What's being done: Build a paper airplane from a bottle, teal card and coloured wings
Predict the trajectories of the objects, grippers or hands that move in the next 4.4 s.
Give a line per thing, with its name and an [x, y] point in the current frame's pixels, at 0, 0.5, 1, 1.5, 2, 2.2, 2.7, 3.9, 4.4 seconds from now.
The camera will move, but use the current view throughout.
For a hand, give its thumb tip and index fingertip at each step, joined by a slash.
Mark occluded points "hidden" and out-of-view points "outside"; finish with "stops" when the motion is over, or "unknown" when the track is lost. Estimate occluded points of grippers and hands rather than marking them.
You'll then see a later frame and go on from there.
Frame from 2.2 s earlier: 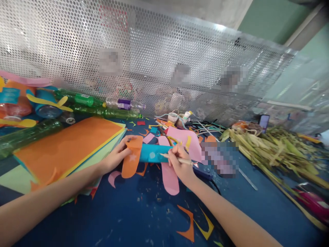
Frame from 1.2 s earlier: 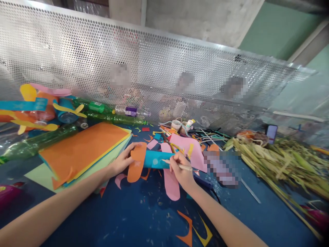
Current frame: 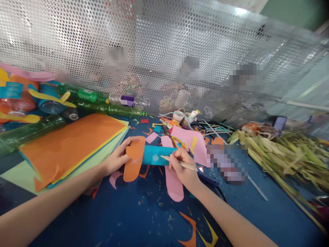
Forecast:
right hand: [170, 155]/[176, 163] [174, 153]/[180, 162] [170, 155]/[176, 164] [170, 156]/[176, 164] [170, 155]/[176, 163] [172, 154]/[178, 162] [176, 152]/[182, 161] [175, 152]/[182, 161] [173, 151]/[178, 160]

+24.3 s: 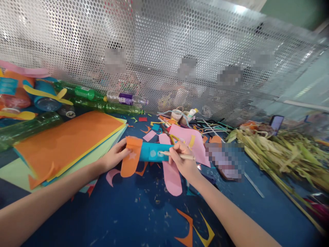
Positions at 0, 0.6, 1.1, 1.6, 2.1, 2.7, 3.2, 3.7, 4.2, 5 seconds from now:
white marker pen: [178, 155] [177, 156] [178, 156] [181, 153] [191, 153] [187, 153] [186, 154] [184, 154] stops
left hand: [133, 148]/[139, 141] [133, 148]/[138, 140] [132, 148]/[138, 141] [132, 147]/[138, 139] [130, 144]/[137, 135] [150, 172]/[160, 165] [157, 161]/[162, 150] stops
right hand: [170, 148]/[175, 156] [169, 149]/[174, 156] [169, 149]/[175, 156] [175, 145]/[179, 154] [180, 141]/[182, 151] [181, 142]/[178, 150] [175, 144]/[180, 155] [174, 144]/[180, 155] stops

